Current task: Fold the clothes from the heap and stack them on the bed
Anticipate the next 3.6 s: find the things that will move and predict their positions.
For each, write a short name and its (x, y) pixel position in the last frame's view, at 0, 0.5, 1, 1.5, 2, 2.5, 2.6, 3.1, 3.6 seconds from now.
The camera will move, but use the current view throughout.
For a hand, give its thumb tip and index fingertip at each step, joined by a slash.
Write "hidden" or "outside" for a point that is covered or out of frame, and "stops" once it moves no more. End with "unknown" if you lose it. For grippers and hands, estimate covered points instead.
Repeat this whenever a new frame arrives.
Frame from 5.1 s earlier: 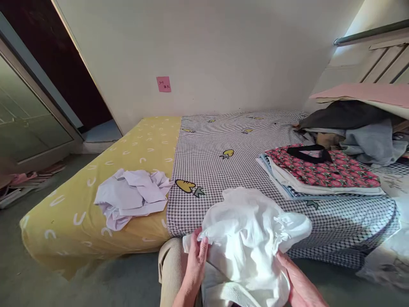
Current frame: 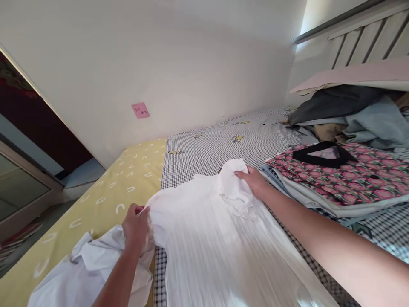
white short-sleeved blouse: (220, 243) (219, 236) (227, 235) (228, 248) (236, 253) (240, 251) (240, 252) (243, 250) (247, 254)
left hand: (146, 207)/(143, 213) (187, 224)/(188, 210) (195, 234)/(196, 218) (195, 233)/(195, 218) (195, 234)/(193, 219) (194, 233)/(191, 218) (194, 233)/(191, 218) (194, 234)/(191, 220) (196, 275)/(191, 250)
right hand: (234, 173)/(233, 171) (239, 189)/(232, 174) (241, 190)/(240, 180) (252, 218)/(239, 206) (284, 238)/(266, 221) (359, 273)/(323, 247) (319, 260)/(290, 237) (210, 241)/(205, 224) (213, 241)/(207, 225)

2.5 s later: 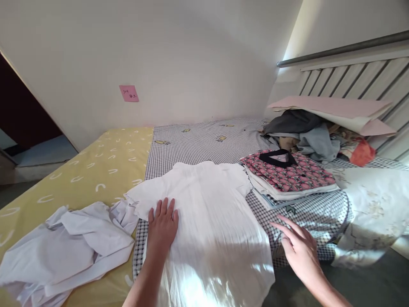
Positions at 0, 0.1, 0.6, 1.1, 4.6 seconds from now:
white short-sleeved blouse: (210, 229) (209, 229) (212, 228) (215, 230) (219, 223)
left hand: (174, 211)/(172, 200) (174, 211)/(172, 200) (174, 212)/(172, 201) (172, 242)/(170, 224) (169, 293)/(169, 276)
right hand: (284, 235)/(267, 222) (261, 227)/(246, 213) (187, 218)/(184, 206) (189, 218)/(186, 207) (188, 275)/(187, 254)

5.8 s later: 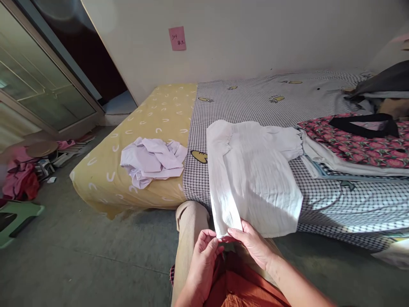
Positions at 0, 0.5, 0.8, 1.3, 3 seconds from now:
left hand: (218, 237)/(215, 237) (224, 238)/(216, 243) (223, 238)/(216, 240) (221, 240)/(215, 246) (218, 220)/(223, 223)
right hand: (227, 228)/(223, 223) (228, 229)/(224, 224) (231, 227)/(228, 221) (233, 229)/(227, 218) (228, 230)/(227, 242)

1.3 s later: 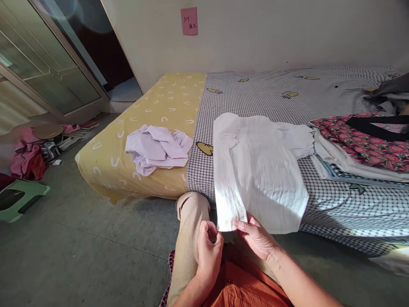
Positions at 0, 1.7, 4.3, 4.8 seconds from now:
white short-sleeved blouse: (258, 171) (256, 170) (242, 166) (237, 164)
left hand: (222, 231)/(215, 236) (221, 212)/(225, 215) unknown
right hand: (235, 221)/(229, 210) (230, 221)/(227, 233) (287, 133)/(284, 138) (243, 145)/(241, 137)

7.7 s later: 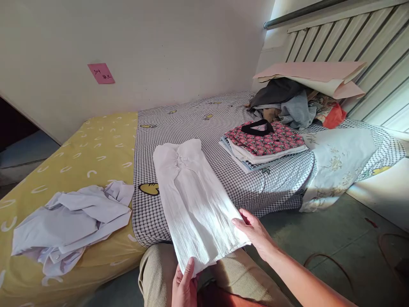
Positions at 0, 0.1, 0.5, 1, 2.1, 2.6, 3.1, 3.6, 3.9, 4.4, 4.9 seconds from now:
white short-sleeved blouse: (194, 200) (195, 200) (195, 201) (195, 201) (196, 207) (195, 207) (194, 208) (190, 188) stops
right hand: (232, 219)/(233, 220) (231, 221)/(233, 221) (232, 220)/(234, 220) (233, 220)/(234, 219) (230, 226)/(223, 228) unknown

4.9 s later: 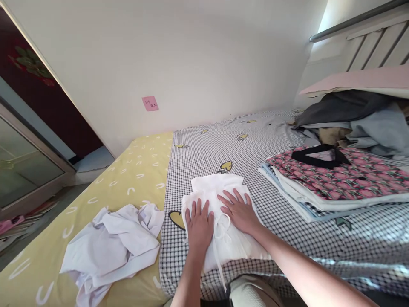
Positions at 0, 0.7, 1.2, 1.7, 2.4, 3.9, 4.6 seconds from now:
left hand: (209, 213)/(208, 201) (204, 225)/(204, 212) (201, 250)/(200, 231) (198, 266)/(199, 243) (202, 205)/(204, 190) (209, 212)/(209, 201) (200, 191)/(191, 187)
right hand: (222, 206)/(218, 196) (222, 206)/(218, 196) (222, 206)/(218, 196) (222, 205)/(219, 196) (221, 206)/(217, 196) (214, 202)/(206, 200) (211, 204)/(204, 201)

